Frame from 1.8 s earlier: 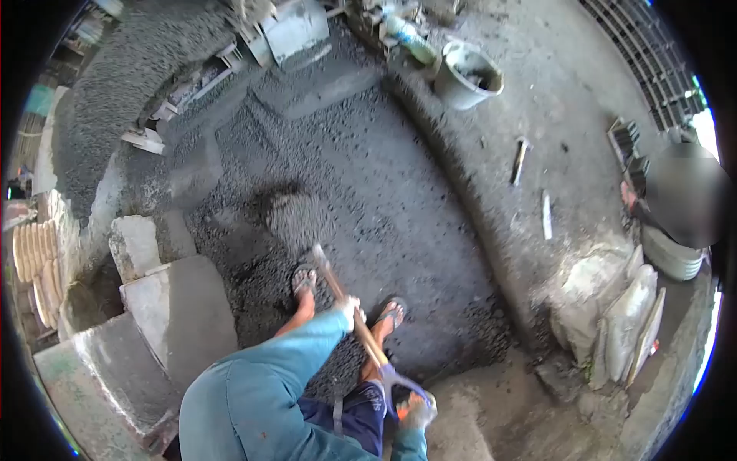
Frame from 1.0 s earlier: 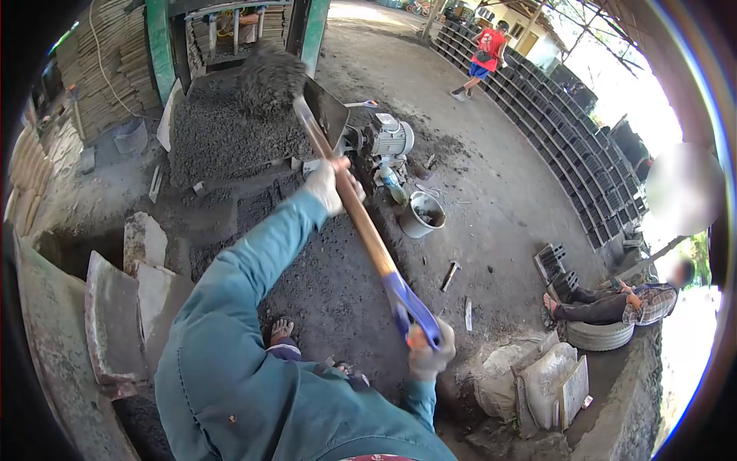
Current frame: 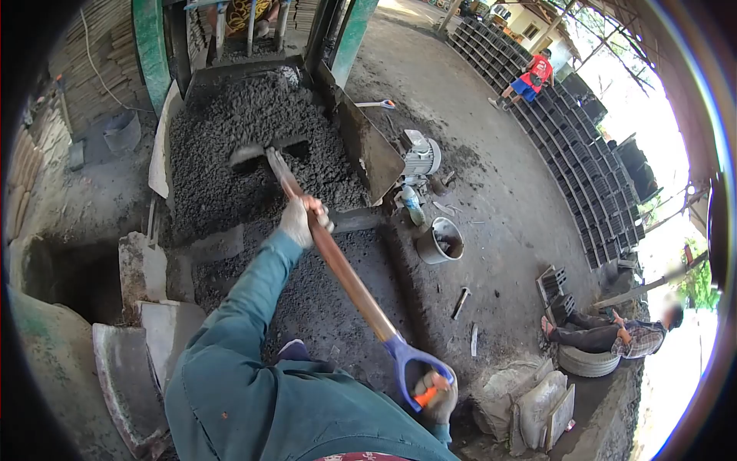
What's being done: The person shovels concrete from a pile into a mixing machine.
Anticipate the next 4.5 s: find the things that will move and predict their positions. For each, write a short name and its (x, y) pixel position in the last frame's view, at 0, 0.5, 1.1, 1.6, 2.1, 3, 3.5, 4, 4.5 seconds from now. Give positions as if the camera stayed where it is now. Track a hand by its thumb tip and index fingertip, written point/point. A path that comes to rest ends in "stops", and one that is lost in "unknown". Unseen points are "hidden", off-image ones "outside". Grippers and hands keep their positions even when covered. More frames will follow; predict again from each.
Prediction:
wooden shovel with blue handle: (320, 234) (355, 248) (402, 304) (393, 287) (383, 254) (457, 373) (318, 222) (353, 327) (289, 295)
left hand: (316, 201)/(311, 207) (357, 210)/(349, 219) (422, 300)/(418, 309) (408, 294)/(405, 291) (360, 182)/(353, 193) (383, 319)/(452, 318) (268, 161)/(288, 170) (384, 360)/(386, 359) (301, 287)/(302, 293)
right hand: (437, 375)/(434, 368) (484, 376)/(482, 365) (497, 418)/(494, 419) (478, 412)/(474, 408) (472, 369)/(463, 359) unknown

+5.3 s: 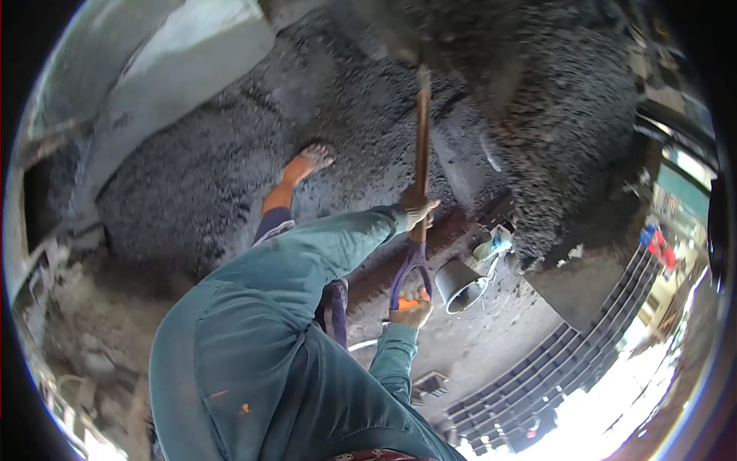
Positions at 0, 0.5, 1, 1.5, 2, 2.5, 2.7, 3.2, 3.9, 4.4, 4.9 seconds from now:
wooden shovel with blue handle: (421, 171) (433, 126) (463, 152) (379, 149) (375, 136) (362, 178) (319, 211) (284, 321) (381, 237) (385, 184) (330, 221)
left hand: (439, 200)/(430, 196) (448, 159)/(438, 149) (461, 187)/(454, 183) (408, 181)/(400, 178) (392, 149)/(384, 152) (390, 195)/(385, 199) (344, 200)/(339, 204) (283, 333)/(277, 337) (362, 249)/(349, 261) (343, 217)/(333, 198) (325, 224)/(320, 222)
right hand: (425, 289)/(422, 295) (448, 243)/(445, 243) (446, 263)/(443, 266) (438, 269)/(432, 267) (433, 243)/(433, 250) (420, 358)/(429, 344) (365, 379)/(381, 373) (255, 412)/(257, 411) (351, 283)/(353, 277) (335, 228)/(337, 226) (277, 305)/(277, 303)

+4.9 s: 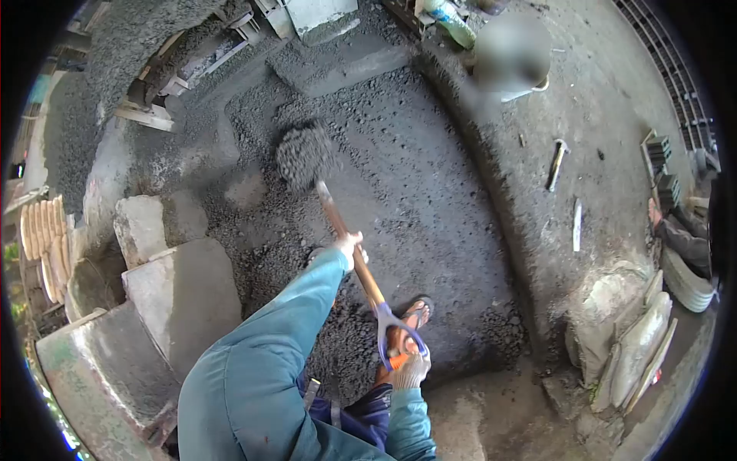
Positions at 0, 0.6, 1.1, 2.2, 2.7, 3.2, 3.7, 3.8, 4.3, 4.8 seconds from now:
wooden shovel with blue handle: (340, 228) (395, 358) (416, 355) (247, 168) (299, 226) (383, 346) (308, 344) (330, 380) (303, 431) (321, 385)
left hand: (361, 233)/(358, 238) (433, 376)/(431, 375) (446, 368)/(440, 369) (259, 197)/(265, 214) (309, 225)/(316, 238) (407, 351)/(407, 355) (353, 353)/(355, 351) (363, 371)/(361, 371) (289, 384)/(301, 375) (301, 380)/(308, 382)
right hand: (409, 339)/(413, 336) (471, 414)/(473, 409) (489, 457)/(493, 455) (250, 231)/(256, 228) (350, 330)/(353, 323) (457, 427)/(460, 425) (504, 405)/(508, 400) (523, 408)/(528, 401) outside/(394, 458) (418, 242)/(407, 227)

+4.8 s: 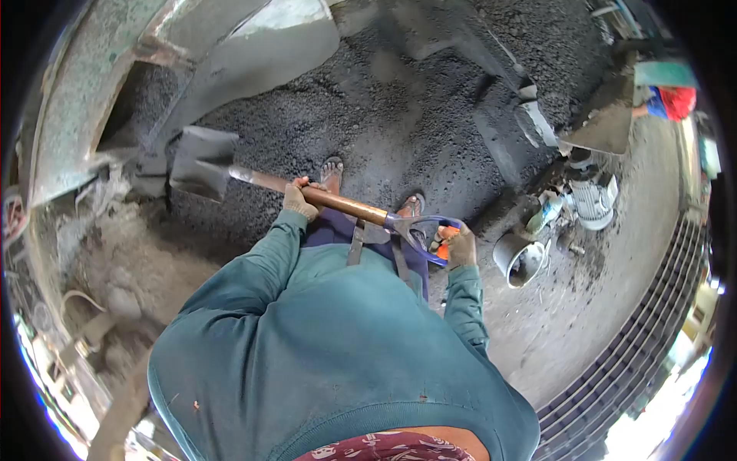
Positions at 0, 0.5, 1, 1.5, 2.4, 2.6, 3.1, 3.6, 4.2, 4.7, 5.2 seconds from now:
wooden shovel with blue handle: (320, 197) (412, 216) (356, 150) (343, 185) (581, 96) (440, 86) (323, 274) (255, 292) (295, 265) (311, 263) (335, 243)
left hand: (304, 177)/(305, 183) (429, 215)/(429, 222) (365, 148)/(366, 148) (365, 185)/(363, 188) (614, 140)/(604, 157) (477, 86)/(474, 103) (309, 248)/(311, 253) (252, 278)/(256, 275) (314, 240)/(320, 240) (329, 241)/(332, 243) (357, 227)/(363, 226)
right hand: (439, 231)/(442, 223) (492, 315)/(492, 317) (427, 211)/(430, 210) (427, 286)/(428, 288) (518, 290)/(531, 293) (529, 253)/(532, 249) (397, 288)/(395, 264) (278, 286)/(267, 251) (355, 276)/(348, 251) (385, 254)/(382, 235) (408, 260)/(408, 238)

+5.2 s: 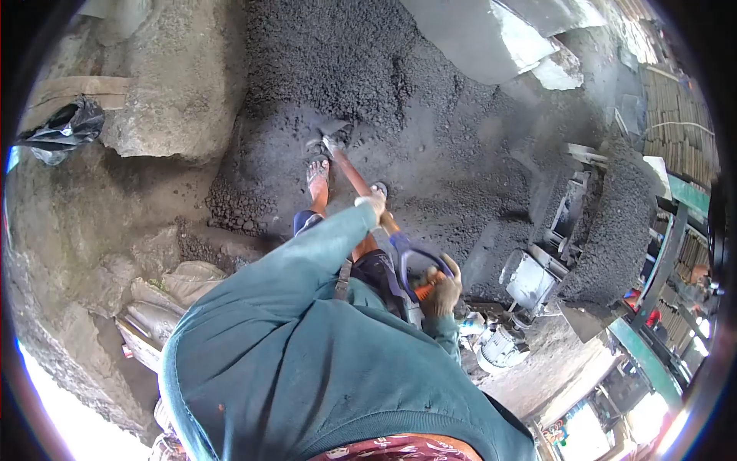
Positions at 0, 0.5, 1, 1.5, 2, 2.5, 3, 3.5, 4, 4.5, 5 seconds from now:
wooden shovel with blue handle: (362, 190) (387, 198) (374, 196) (291, 192) (183, 251) (250, 199) (218, 256) (245, 243) (203, 266) (389, 176) (535, 242)
left hand: (373, 196)/(377, 200) (391, 206)/(393, 210) (349, 228)/(363, 233) (225, 241)/(226, 238) (138, 339)/(141, 334) (207, 267)/(207, 267) (164, 346)/(164, 345) (190, 292)/(191, 289) (118, 324)/(132, 314) (371, 126)/(365, 130) (553, 262)/(551, 257)
right hand: (429, 271)/(441, 256) (452, 294)/(442, 286) (380, 168)/(380, 173) (311, 169)/(317, 169) (190, 248)/(198, 250) (262, 178)/(271, 179) (220, 254)/(225, 256) (259, 221)/(267, 224) (196, 250)/(200, 249) (541, 317)/(521, 276) (387, 362)/(398, 352)

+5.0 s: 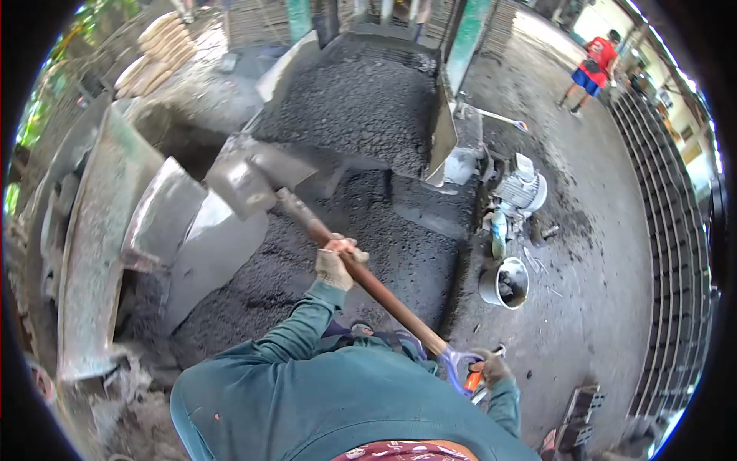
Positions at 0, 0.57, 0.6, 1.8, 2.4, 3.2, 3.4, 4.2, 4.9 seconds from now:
wooden shovel with blue handle: (340, 254) (366, 212) (365, 205) (380, 286) (374, 281) (376, 146) (390, 173) (254, 95) (348, 135)
left hand: (344, 245)/(341, 245) (371, 205)/(368, 206) (370, 197)/(368, 198) (390, 305)/(383, 303) (389, 288)/(381, 289) (403, 104)/(399, 108) (408, 114)/(405, 128) (297, 104)/(315, 110) (340, 115)/(341, 124)
right hand: (472, 369)/(470, 353) (404, 403)/(397, 401) (400, 400)/(393, 398) (380, 454)/(377, 445) outside (396, 378)/(410, 350) outside/(479, 451) unknown

